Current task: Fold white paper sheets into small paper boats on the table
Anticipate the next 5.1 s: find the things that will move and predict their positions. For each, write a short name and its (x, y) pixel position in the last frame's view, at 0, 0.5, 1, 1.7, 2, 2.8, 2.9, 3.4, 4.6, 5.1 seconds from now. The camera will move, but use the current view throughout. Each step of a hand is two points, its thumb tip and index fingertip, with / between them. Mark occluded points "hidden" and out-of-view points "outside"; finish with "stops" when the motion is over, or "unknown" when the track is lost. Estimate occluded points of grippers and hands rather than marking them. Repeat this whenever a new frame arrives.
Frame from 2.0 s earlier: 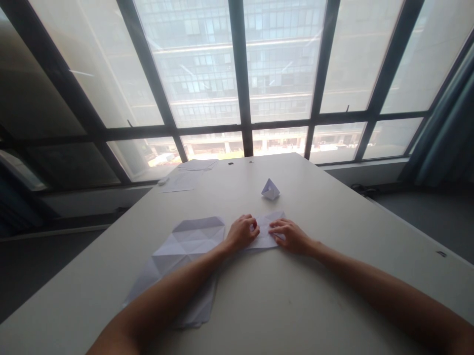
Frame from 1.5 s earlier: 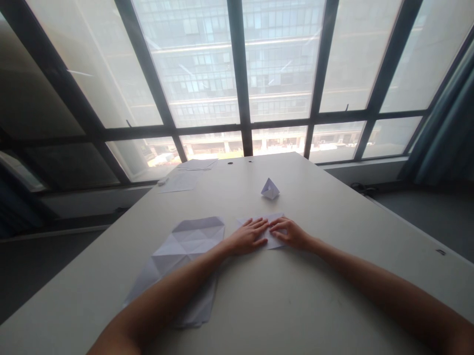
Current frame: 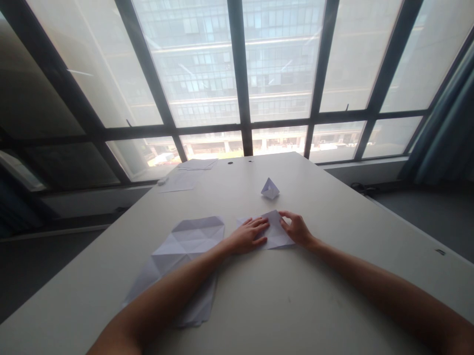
left hand: (267, 240)/(272, 225) (260, 227)/(263, 216) (262, 231)/(266, 219) (264, 233)/(268, 222) stops
right hand: (281, 219)/(276, 213) (278, 229)/(267, 225) (275, 235)/(266, 233) (275, 224)/(280, 235) (275, 225)/(272, 230) (272, 233)/(265, 223) (273, 233)/(265, 223) (276, 228)/(268, 227) (275, 230)/(267, 223) (275, 230)/(270, 227)

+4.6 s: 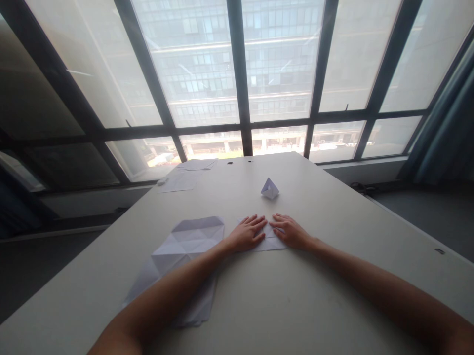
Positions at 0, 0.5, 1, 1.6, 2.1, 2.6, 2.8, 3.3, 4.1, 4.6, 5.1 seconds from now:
right hand: (274, 230)/(267, 223) (275, 229)/(270, 227) (274, 233)/(263, 227) (282, 225)/(277, 228) (277, 231)/(272, 216) (278, 229)/(272, 217) (279, 231)/(269, 224) (278, 230)/(269, 226) (280, 229)/(274, 233) (274, 233)/(266, 230) (278, 225)/(284, 237)

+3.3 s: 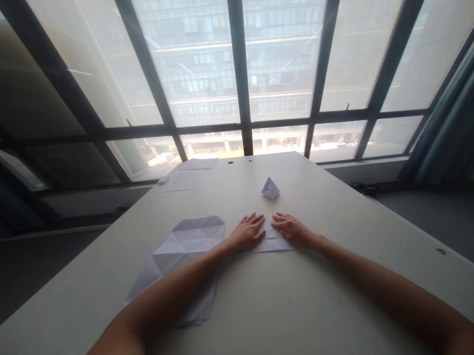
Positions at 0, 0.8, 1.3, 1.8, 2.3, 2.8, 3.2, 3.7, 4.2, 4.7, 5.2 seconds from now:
right hand: (278, 230)/(269, 225) (281, 228)/(274, 232) (274, 233)/(266, 229) (278, 225)/(285, 236) (278, 226)/(271, 221) (273, 239)/(264, 238) (273, 238)/(265, 239) (271, 235)/(265, 222) (269, 232)/(265, 220) (270, 234)/(268, 220) (275, 233)/(266, 225)

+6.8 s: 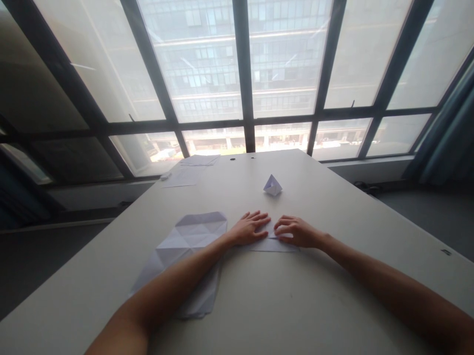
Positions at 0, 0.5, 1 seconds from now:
right hand: (281, 239)/(275, 239) (285, 238)/(287, 246) (290, 222)/(280, 220)

